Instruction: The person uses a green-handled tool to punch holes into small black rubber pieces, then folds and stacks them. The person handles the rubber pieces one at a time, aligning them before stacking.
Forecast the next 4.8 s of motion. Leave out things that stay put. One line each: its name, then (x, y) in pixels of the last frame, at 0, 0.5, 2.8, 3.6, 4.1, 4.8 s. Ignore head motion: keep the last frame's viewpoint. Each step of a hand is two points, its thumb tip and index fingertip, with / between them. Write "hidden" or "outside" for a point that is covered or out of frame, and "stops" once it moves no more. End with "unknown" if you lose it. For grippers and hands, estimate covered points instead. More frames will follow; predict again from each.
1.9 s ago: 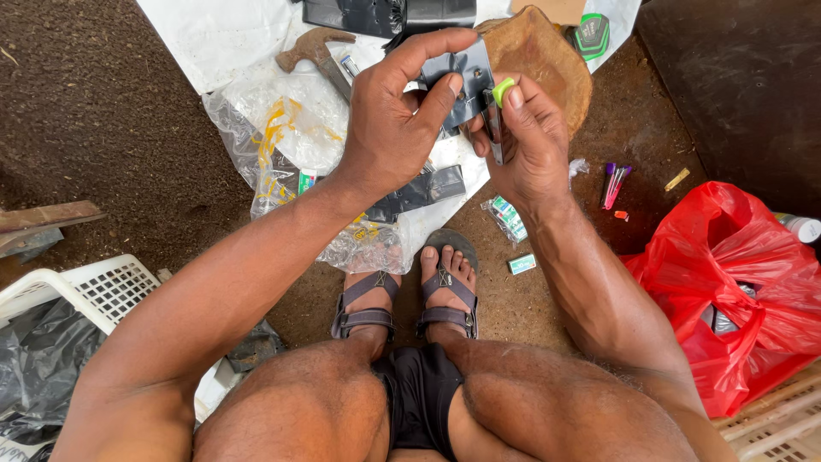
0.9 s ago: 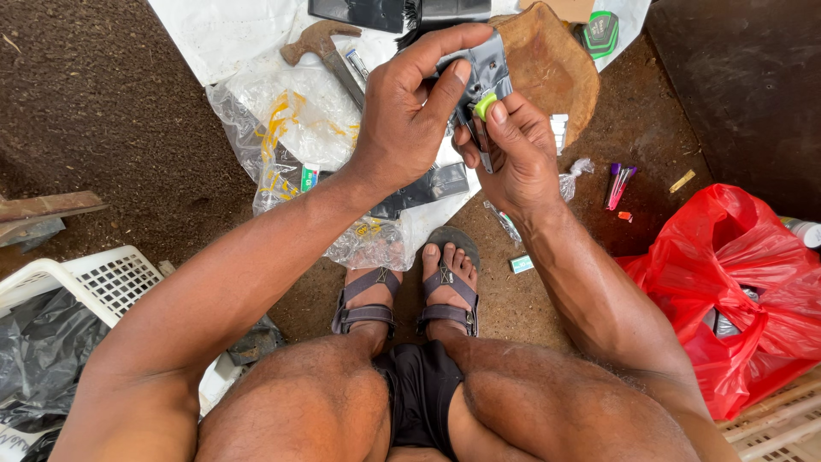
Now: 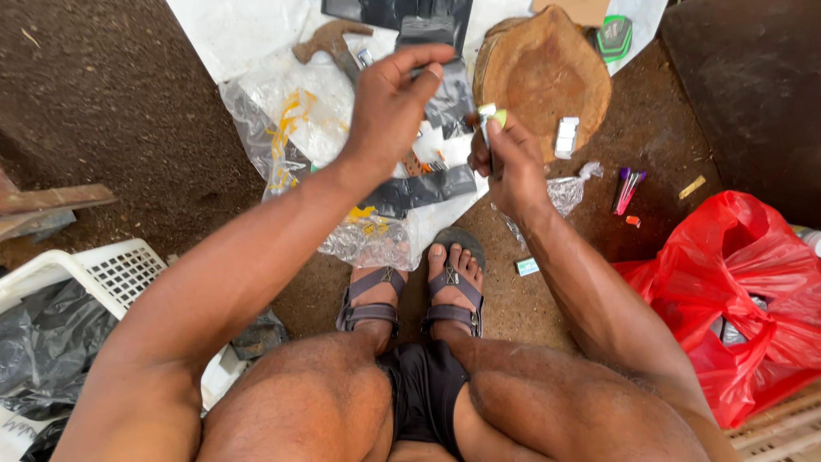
green-handled metal stapler tool: (493, 131) (495, 146) (441, 175) (510, 98) (563, 59) (609, 45)
black rubber piece: (443, 80) (398, 51) hidden outside stops
black rubber piece: hidden hidden hidden (464, 69) (463, 94) (507, 45)
left hand: (439, 72)/(451, 57) (401, 58)/(418, 38) (305, 52)/(294, 45) (432, 76)/(433, 90) (470, 84)/(473, 87) (478, 7)/outside
right hand: (492, 118)/(470, 121) (472, 143)/(463, 144) (444, 182)/(438, 164) (466, 109)/(468, 90) (520, 65)/(516, 63) (546, 50)/(549, 48)

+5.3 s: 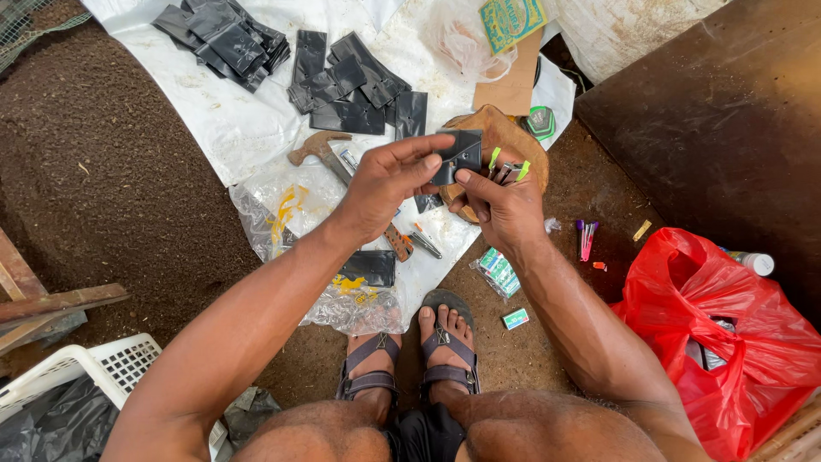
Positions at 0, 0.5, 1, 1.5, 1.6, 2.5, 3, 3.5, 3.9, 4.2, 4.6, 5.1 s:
green-handled metal stapler tool: (508, 169) (502, 174) (459, 189) (463, 186) (462, 189) (466, 187) (465, 184) (475, 182) (476, 179) (476, 178) (480, 180) (464, 191)
black rubber piece: (454, 155) (442, 151) (432, 136) (439, 142) (440, 143) (442, 145) (440, 142) (439, 146) (440, 147) (440, 148) (445, 148) (446, 143)
left hand: (436, 165)/(449, 144) (439, 166)/(446, 138) (427, 142)/(435, 121) (435, 148)/(445, 129) (434, 145)/(444, 126) (441, 152)/(452, 134) (440, 153)/(453, 133) (439, 153)/(447, 132) (438, 154)/(447, 132) (440, 155)/(450, 135) (439, 148)/(450, 134) (438, 146)/(451, 127)
right hand: (462, 174)/(469, 168) (461, 182)/(472, 179) (474, 183)/(452, 168) (471, 180)/(455, 165) (470, 181)/(456, 168) (473, 179)/(457, 167) (472, 175)/(460, 170) (482, 171)/(465, 165) (486, 166)/(470, 160) (484, 165)/(472, 164) (492, 170)/(468, 160) (471, 181)/(454, 173)

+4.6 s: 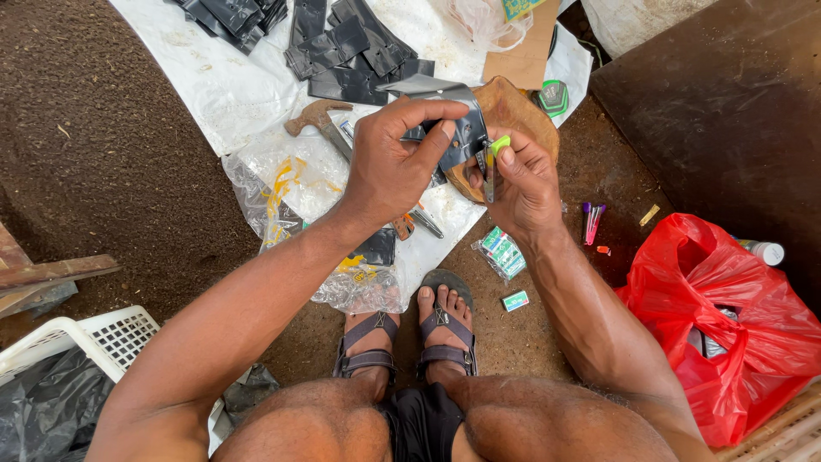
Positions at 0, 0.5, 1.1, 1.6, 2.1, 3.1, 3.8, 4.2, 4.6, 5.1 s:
green-handled metal stapler tool: (493, 160) (474, 172) (467, 169) (436, 176) (460, 177) (497, 163) (520, 155) (525, 166) (492, 143) hidden
black rubber piece: (459, 124) (456, 119) (452, 119) (379, 107) hidden hidden outside stops
black rubber piece: hidden hidden hidden (422, 88) (422, 88) (408, 82) (455, 98) (443, 101) (435, 93) (429, 94)
left hand: (451, 124)/(463, 108) (449, 122)/(465, 101) (448, 124)/(466, 103) (377, 105)/(384, 86) (179, 1)/(168, 11) (404, 88)/(390, 89) (446, 115)/(458, 83) (428, 114)/(445, 94) (422, 137)/(441, 86) (418, 119)/(433, 98)
right hand: (507, 150)/(480, 138) (483, 161)/(464, 152) (475, 159)/(464, 157) (440, 174)/(428, 167) (447, 178)/(447, 170) (466, 168)/(474, 158) (469, 158)/(481, 139) (489, 177)/(510, 122) (492, 159)/(497, 127) (468, 151)/(474, 127)

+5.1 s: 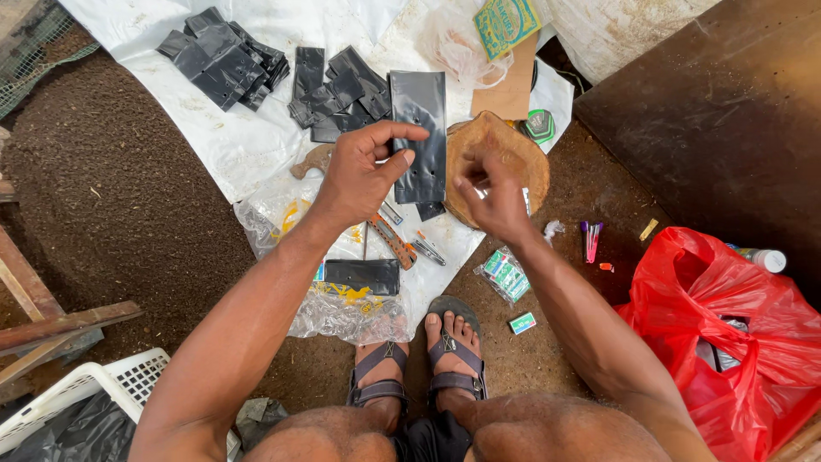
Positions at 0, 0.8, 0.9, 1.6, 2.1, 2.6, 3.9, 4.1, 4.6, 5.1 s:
black rubber piece: (418, 136) (430, 131) (425, 130) (443, 142) (443, 168) (443, 167) (458, 163) (461, 161) (452, 154) (453, 155)
left hand: (412, 157)/(423, 138) (424, 157)/(423, 123) (422, 158)/(425, 124) (437, 199)/(435, 112) (434, 177)/(431, 131) (435, 170)/(435, 149) (439, 166)/(435, 162) (438, 165)/(435, 162) (431, 156)/(427, 148) (435, 154)/(430, 144)
right hand: (462, 181)/(465, 159) (456, 175)/(458, 161) (456, 176)/(464, 150) (450, 179)/(457, 172) (426, 214)/(463, 182) (445, 180)/(460, 178) (467, 155)/(475, 162) (470, 152)/(479, 161) (449, 174)/(455, 136) (458, 164)/(464, 149)

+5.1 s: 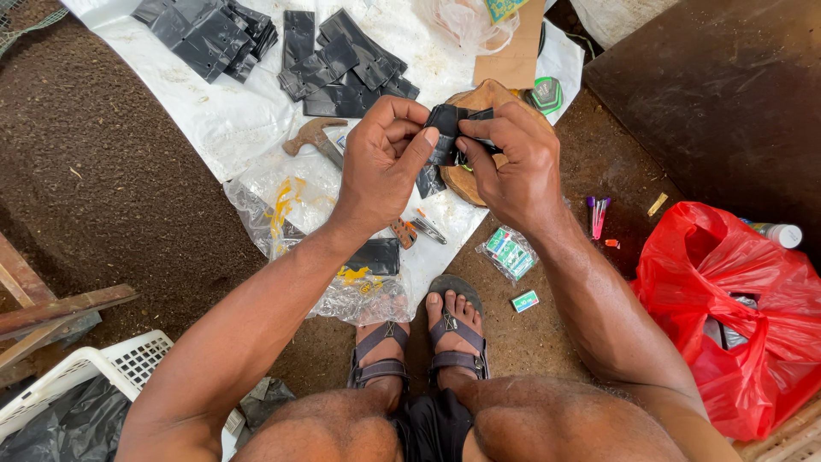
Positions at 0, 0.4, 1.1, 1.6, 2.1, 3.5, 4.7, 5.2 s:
black rubber piece: (454, 132) (456, 130) (453, 136) (449, 146) (455, 148) (448, 139) (442, 157) (444, 154)
left hand: (435, 131)/(429, 119) (426, 134)/(421, 104) (434, 146)/(441, 135) (436, 149)/(444, 137) (440, 150)/(445, 137) (422, 134)/(426, 121) (431, 148)/(431, 138) (432, 151)/(429, 142)
right hand: (460, 142)/(466, 125) (478, 135)/(475, 127) (442, 164)/(471, 154) (459, 138)/(472, 151) (470, 133)/(479, 146) (467, 143)/(467, 131) (443, 145)/(458, 151) (452, 139)/(461, 147)

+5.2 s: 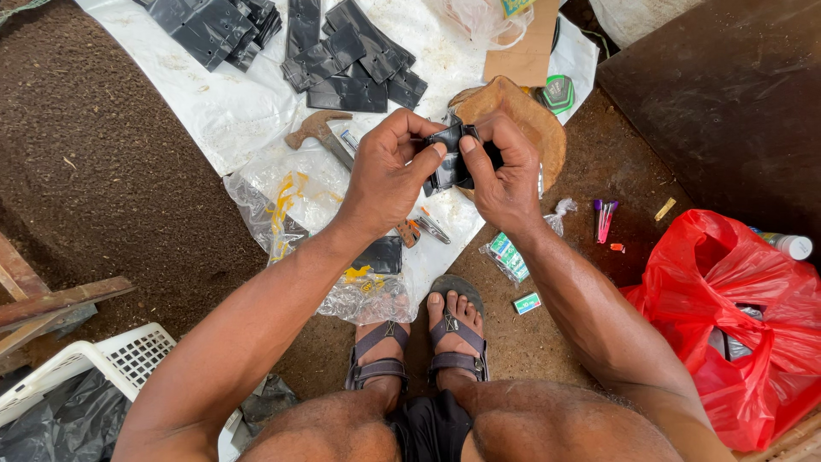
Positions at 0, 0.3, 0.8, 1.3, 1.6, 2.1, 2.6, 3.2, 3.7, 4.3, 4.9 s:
black rubber piece: (455, 154) (445, 153) (448, 141) (447, 144) (446, 139) (448, 135) (446, 139) (452, 148) (459, 143) (456, 147) (454, 140)
left hand: (443, 150)/(441, 141) (436, 138)/(430, 133) (442, 135)/(439, 131) (431, 127)/(431, 128) (416, 122)/(411, 103) (408, 125)/(397, 100) (415, 127)/(401, 104) (437, 150)/(427, 137) (441, 154)/(450, 137) (447, 154)/(436, 157) (435, 151)/(433, 138)
right hand: (465, 138)/(473, 147) (460, 146)/(453, 119) (453, 142)/(458, 133) (460, 144)/(468, 137) (472, 134)/(469, 126) (478, 135)/(471, 115) (499, 132)/(475, 114) (454, 150)/(467, 152) (456, 139)/(470, 143) (460, 138)/(471, 145) (452, 157)/(464, 147)

